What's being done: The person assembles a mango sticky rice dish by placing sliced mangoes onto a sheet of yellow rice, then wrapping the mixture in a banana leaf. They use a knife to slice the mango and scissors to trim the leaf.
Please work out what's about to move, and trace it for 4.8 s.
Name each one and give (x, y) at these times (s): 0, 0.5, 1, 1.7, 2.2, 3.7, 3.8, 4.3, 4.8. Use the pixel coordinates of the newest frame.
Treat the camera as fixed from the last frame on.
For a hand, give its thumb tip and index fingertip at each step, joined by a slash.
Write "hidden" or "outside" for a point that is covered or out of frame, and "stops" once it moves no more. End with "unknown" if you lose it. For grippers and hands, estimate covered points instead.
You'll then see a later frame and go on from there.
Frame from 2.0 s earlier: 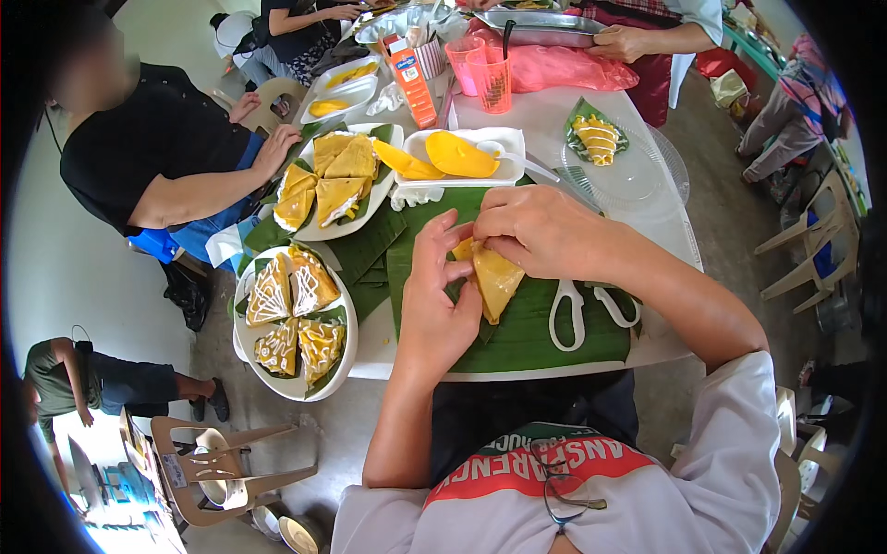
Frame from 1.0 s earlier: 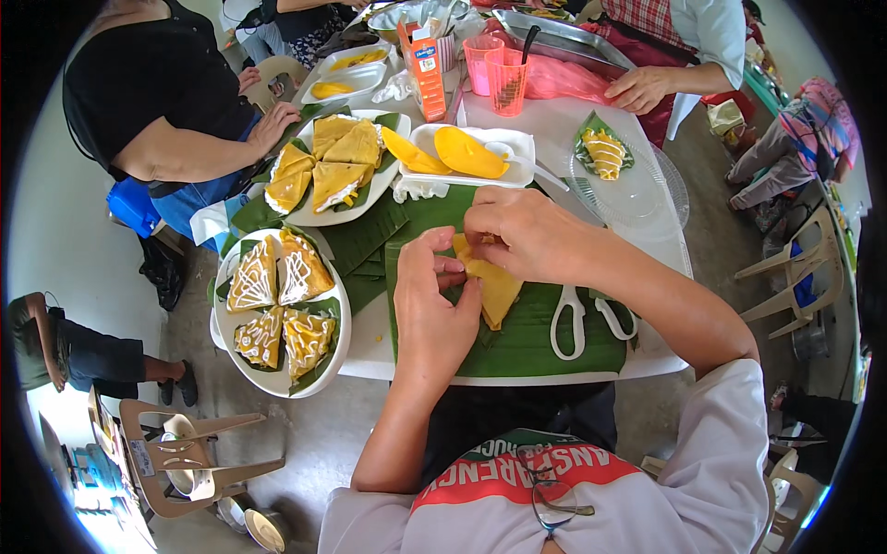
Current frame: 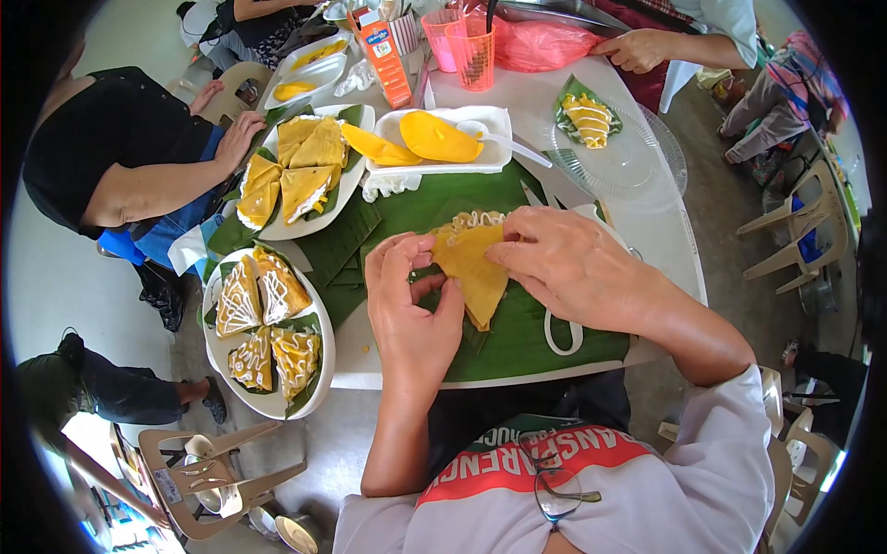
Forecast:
yellow crepe with mango filling: (475, 270) (474, 266) (477, 261) (470, 273) (478, 279) (504, 273) (505, 274) (491, 280) (491, 280)
left hand: (450, 283)/(433, 241) (445, 275)/(440, 248) (449, 274)/(444, 248) (439, 283)/(429, 263) (426, 264)/(429, 232) (406, 261)/(425, 242) (402, 265)/(424, 246) (359, 217)/(365, 183) (362, 164)/(365, 137)
right hand: (523, 274)/(521, 263) (503, 306)/(508, 297) (504, 322)/(503, 315) (476, 248)/(458, 232) (510, 248)/(503, 245) (626, 274)/(627, 262) (627, 276)/(630, 265) (628, 269)/(636, 260) (535, 164)/(541, 155)

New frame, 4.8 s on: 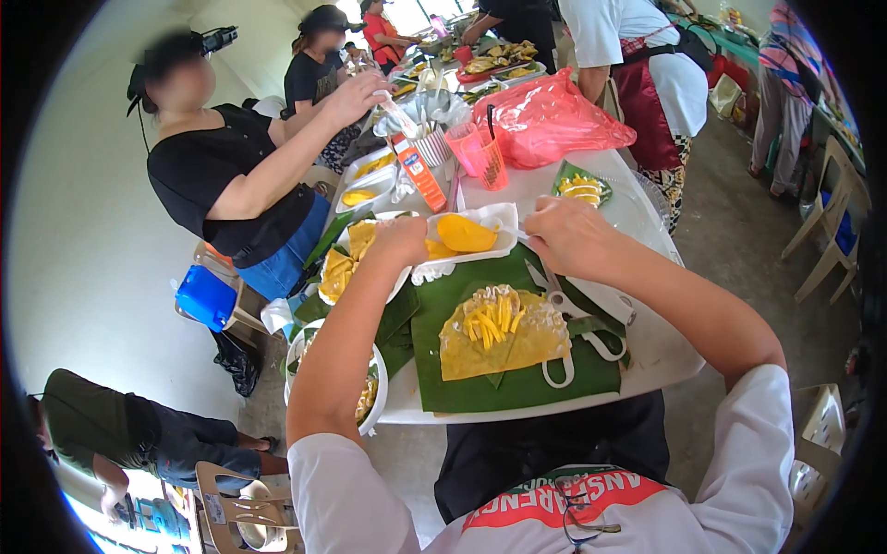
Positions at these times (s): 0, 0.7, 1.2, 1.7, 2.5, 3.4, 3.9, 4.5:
large mango half: (466, 234) (466, 234) (477, 233) (475, 235) (455, 189) (425, 234) (409, 266) (384, 293)
white-handled kitchen knife: (570, 280) (570, 280) (569, 265) (569, 268) (638, 227) (632, 183) (512, 280) (474, 317)
left hand: (417, 255)/(419, 234) (441, 225)/(433, 219) (453, 214)/(447, 220) (454, 220)/(461, 217) (427, 182)/(437, 179) (408, 240)/(434, 214) (400, 281)/(419, 243) (370, 277)/(386, 238)
right hand: (537, 242)/(540, 234) (529, 223)/(531, 219) (599, 294)/(607, 272) (585, 302)/(589, 278) (663, 282)/(668, 253) (659, 259)/(645, 244) (577, 339)/(561, 290) (550, 370)/(519, 324)

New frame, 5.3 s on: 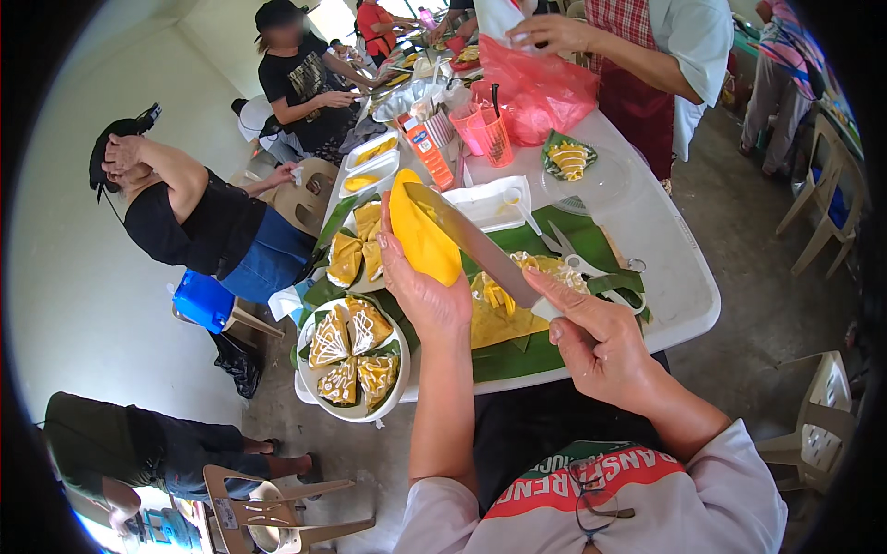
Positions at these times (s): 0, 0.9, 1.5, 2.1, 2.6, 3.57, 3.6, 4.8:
white-handled kitchen knife: (499, 266) (514, 290) (537, 300) (504, 263) (494, 262) (519, 304) (520, 304) (503, 271)
left hand: (378, 233)/(386, 193) (364, 233)/(388, 186) (376, 230)/(403, 187) (363, 236)/(383, 191) (361, 242)/(378, 194) (361, 245)/(387, 196) (363, 244)/(388, 195) (358, 244)/(374, 194)
right hand: (567, 325)/(534, 271) (588, 341)/(548, 286) (620, 338)/(575, 294) (588, 323)/(551, 265) (573, 328)/(541, 270) (608, 344)/(560, 301) (610, 343)/(563, 301) (594, 326)/(547, 267)

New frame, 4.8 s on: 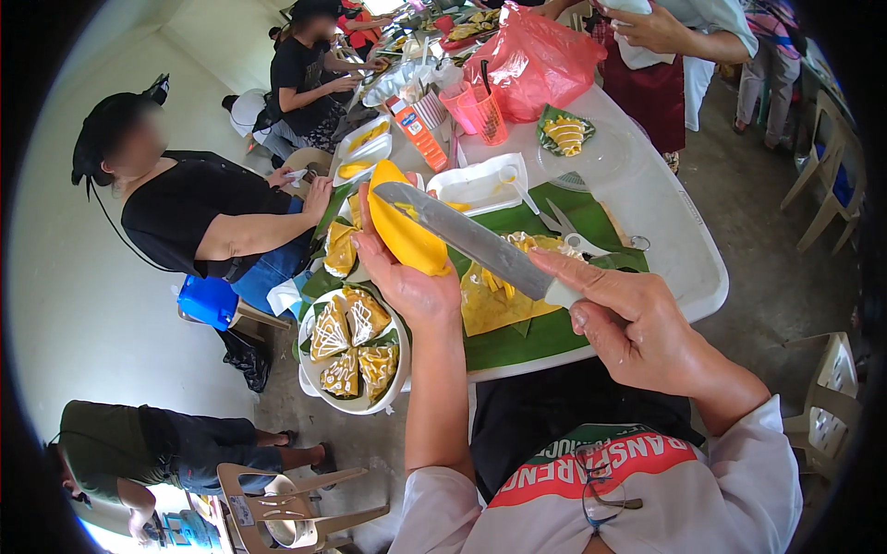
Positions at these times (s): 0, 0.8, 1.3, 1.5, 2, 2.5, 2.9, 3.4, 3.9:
white-handled kitchen knife: (496, 255) (497, 266) (525, 273) (540, 274) (497, 248) (492, 263) (509, 279) (537, 237) (486, 242)
left hand: (345, 234)/(361, 181) (349, 233)/(367, 182) (354, 220)/(376, 173) (355, 222)/(375, 176) (345, 226)/(363, 177) (342, 232)/(356, 180) (344, 232)/(363, 179) (341, 240)/(355, 189) (332, 247)/(345, 196)
right hand: (595, 310)/(543, 249) (582, 318)/(540, 260) (615, 301)/(563, 265) (637, 292)/(581, 261) (597, 295)/(542, 241) (582, 305)/(528, 253) (598, 308)/(545, 268) (635, 274)/(583, 233) (569, 289)/(528, 236)

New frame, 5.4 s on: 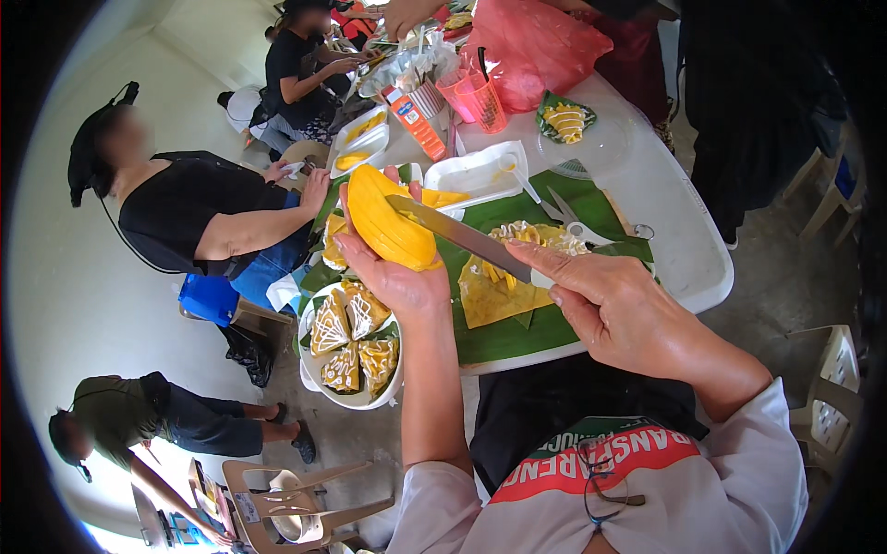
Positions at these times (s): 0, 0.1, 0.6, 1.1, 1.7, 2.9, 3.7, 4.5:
large mango half: (391, 217) (392, 217) (401, 216) (413, 215) (397, 216) (400, 213) (410, 212) (414, 218)
white-handled kitchen knife: (488, 249) (491, 252) (514, 262) (551, 268) (503, 228) (494, 226) (514, 250) (552, 272)
right hand: (568, 293)/(520, 238) (572, 293)/(524, 238) (589, 299)/(551, 256) (638, 291)/(591, 256) (578, 281)/(546, 225) (579, 281)/(538, 227) (590, 294)/(549, 238) (624, 305)/(578, 260)

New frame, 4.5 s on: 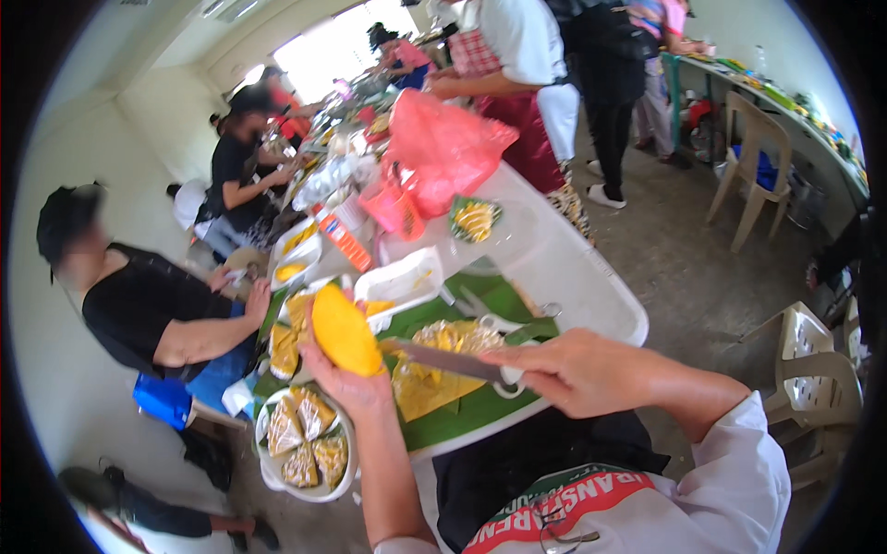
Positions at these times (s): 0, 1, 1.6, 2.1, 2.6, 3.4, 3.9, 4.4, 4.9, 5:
large mango half: (346, 330) (336, 328) (338, 329) (342, 329) (336, 327) (347, 325) (350, 317) (382, 280) (390, 284) (390, 284)
white-handled kitchen knife: (462, 364) (424, 337) (428, 346) (439, 355) (458, 365) (438, 334) (483, 292) (492, 280) (489, 267) (489, 268)
left hand: (294, 346)/(310, 298) (283, 346)/(298, 294) (288, 345)/(300, 297) (294, 344)/(305, 296) (289, 339)/(300, 294) (301, 332)/(321, 294) (310, 309)/(331, 292) (368, 246)/(379, 259) (388, 239)/(383, 259) (389, 237)/(386, 257)
right hand: (532, 379)/(481, 351) (506, 373)/(461, 332) (501, 380)/(462, 339) (507, 383)/(476, 346) (532, 383)/(496, 353) (515, 367)/(476, 328) (541, 324)/(513, 287) (547, 314)/(521, 279) (541, 298)/(516, 262) (540, 299)/(515, 265)

